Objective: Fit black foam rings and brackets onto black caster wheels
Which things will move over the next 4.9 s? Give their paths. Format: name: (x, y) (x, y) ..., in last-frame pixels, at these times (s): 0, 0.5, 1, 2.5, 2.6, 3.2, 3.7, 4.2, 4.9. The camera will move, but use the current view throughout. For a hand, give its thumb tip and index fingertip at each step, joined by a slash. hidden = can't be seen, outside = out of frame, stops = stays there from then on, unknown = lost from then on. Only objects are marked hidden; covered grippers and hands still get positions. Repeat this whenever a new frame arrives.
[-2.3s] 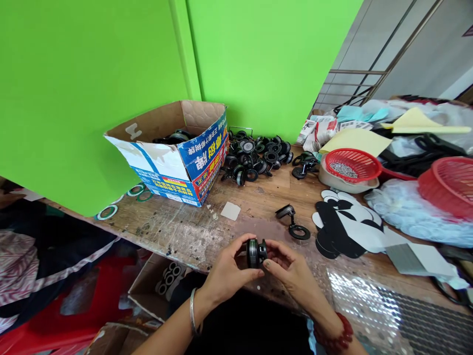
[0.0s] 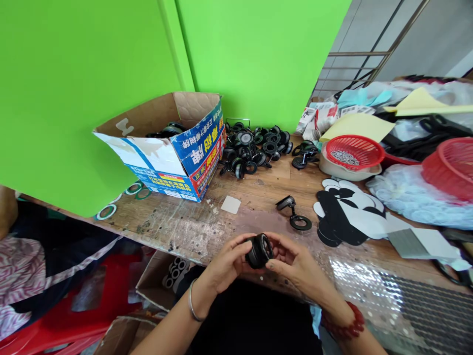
black wheel with silver ring and folded bracket: (259, 250) (258, 250) (222, 219) stops
black wheel with hinged ring bracket: (285, 203) (285, 203) (287, 203) (272, 249) (271, 252) (267, 253) (257, 245) (257, 244) (268, 253)
left hand: (254, 244)/(260, 238) (250, 242)/(260, 247) (227, 226)/(221, 207) (279, 253)/(270, 237) (278, 255)/(270, 238) (268, 257)/(261, 238) (266, 247)/(257, 234) (264, 248)/(258, 234) (268, 252)/(269, 241)
right hand: (264, 262)/(259, 238) (261, 255)/(257, 242) (297, 227)/(295, 216) (291, 243)/(290, 230) (286, 246)/(286, 235) (296, 252)/(299, 235) (353, 294)/(348, 271) (330, 258)/(323, 250) (344, 250)/(340, 254)

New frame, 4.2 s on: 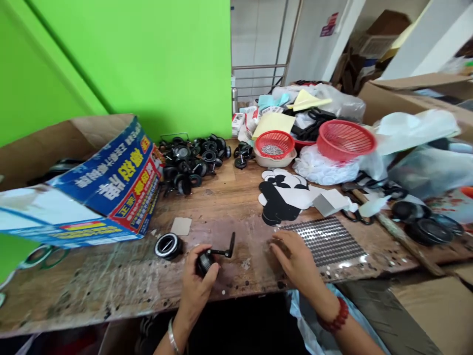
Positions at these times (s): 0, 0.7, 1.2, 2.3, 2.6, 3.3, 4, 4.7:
black wheel with hinged ring bracket: (205, 262) (209, 269) (213, 278) (217, 290) (222, 289) (211, 275) (204, 285) (201, 280)
left hand: (215, 262)/(209, 249) (209, 269)/(218, 252) (211, 277)/(221, 255) (221, 293)/(229, 267) (230, 288)/(236, 269) (223, 275)/(223, 259) (230, 293)/(219, 263) (219, 271)/(213, 263)
right hand: (274, 243)/(269, 238) (286, 230)/(284, 235) (281, 228)/(281, 235) (236, 279)/(228, 283) (249, 281)/(234, 275) (283, 229)/(282, 234) (239, 265)/(235, 272) (238, 281)/(225, 274)

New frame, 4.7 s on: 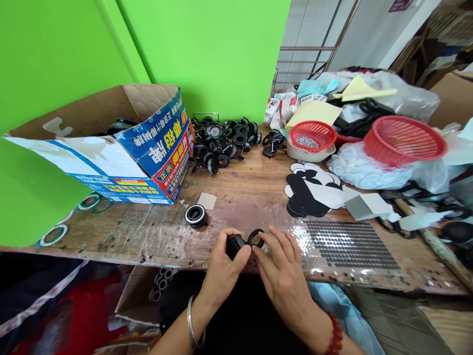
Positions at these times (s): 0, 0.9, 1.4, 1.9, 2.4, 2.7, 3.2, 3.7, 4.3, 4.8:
black wheel with hinged ring bracket: (236, 248) (242, 257) (239, 255) (229, 249) (233, 248) (246, 253) (242, 256) (228, 249) (231, 253) (233, 247)
left hand: (249, 245)/(240, 238) (252, 262)/(246, 246) (249, 259)/(242, 243) (238, 246)/(234, 238) (243, 247)/(236, 239) (243, 233)/(248, 236) (233, 223)/(245, 250) (220, 215)/(232, 243) (219, 220)/(232, 244) (226, 217)/(234, 239)
right hand: (264, 258)/(251, 250) (266, 257)/(262, 260) (265, 251)/(256, 253) (271, 252)/(259, 248) (261, 262)/(248, 253) (269, 257)/(261, 246) (312, 229)/(310, 234) (308, 227)/(307, 235) (249, 259)/(244, 267) (283, 252)/(274, 249)

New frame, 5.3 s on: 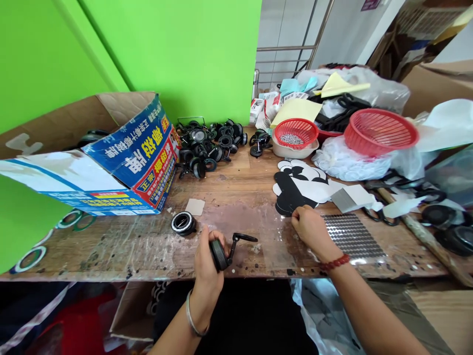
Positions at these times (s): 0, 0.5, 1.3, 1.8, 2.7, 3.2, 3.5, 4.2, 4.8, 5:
black wheel with hinged ring bracket: (219, 254) (219, 256) (221, 259) (223, 261) (222, 264) (224, 267) (218, 263) (221, 285) (198, 270) (200, 217)
left hand: (212, 223)/(223, 247) (206, 225)/(220, 247) (212, 227)/(223, 248) (213, 229)/(223, 250) (215, 232)/(223, 253) (220, 234)/(225, 256) (214, 233)/(220, 255) (223, 247)/(231, 261) unknown
right hand: (296, 217)/(292, 221) (266, 237)/(266, 242) (246, 244)/(241, 249) (243, 244)/(238, 248) (257, 263)/(241, 255) (254, 262)/(238, 255) (257, 257)/(243, 253) (237, 258)/(222, 240) (196, 252)/(192, 232) (194, 206)/(199, 207)

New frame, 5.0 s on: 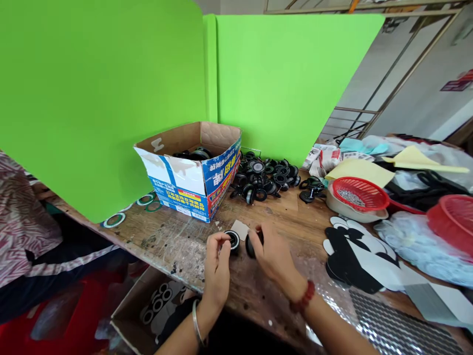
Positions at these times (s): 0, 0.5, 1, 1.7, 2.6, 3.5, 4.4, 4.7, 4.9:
black wheel with silver ring and folded bracket: (231, 242) (229, 251) (227, 254) (230, 257) stops
black wheel with hinged ring bracket: (249, 195) (249, 195) (261, 209) (276, 300) (269, 308) (283, 321) (289, 328) (287, 317) (285, 310)
left hand: (227, 242)/(229, 239) (235, 258)/(234, 237) (222, 241)/(227, 234) (290, 306)/(279, 279) (273, 275)/(275, 291) (289, 279)/(292, 304) (297, 288)/(296, 310) (296, 282)/(295, 302) (295, 277)/(291, 297)
right hand: (251, 231)/(251, 233) (245, 210)/(247, 215) (260, 208)/(261, 202) (319, 300)/(300, 307) (369, 312)/(367, 320) (312, 312)/(314, 320) (323, 337)/(304, 312) (365, 310)/(359, 317) (359, 310)/(356, 316)

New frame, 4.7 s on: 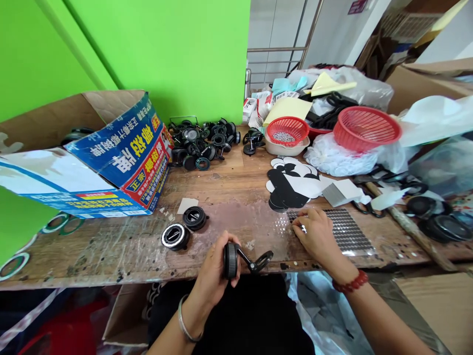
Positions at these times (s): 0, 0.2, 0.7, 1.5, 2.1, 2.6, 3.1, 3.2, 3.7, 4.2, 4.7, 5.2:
black wheel with hinged ring bracket: (231, 260) (227, 256) (214, 254) (221, 260) (216, 256) (217, 260) (232, 285) (226, 273) (212, 257) (217, 259) (218, 259) (221, 260)
left hand: (230, 230)/(238, 245) (226, 227)/(234, 243) (206, 227)/(218, 238) (207, 235)/(220, 245) (204, 230)/(215, 244) (208, 231)/(216, 244) (231, 250)/(242, 285) (215, 235)/(234, 267) (205, 222)/(219, 242) (204, 226)/(219, 250) (207, 226)/(219, 248) (213, 226)/(223, 252)
right hand: (297, 222)/(295, 228) (294, 224)/(293, 228) (295, 224)/(296, 231) (242, 245)/(237, 251) (245, 266)/(229, 253) (238, 261)/(228, 254) (265, 261)/(259, 253) (285, 237)/(282, 237) (295, 227)/(294, 233) (237, 263)/(231, 272) (239, 265)/(233, 272) (244, 290)/(228, 271)

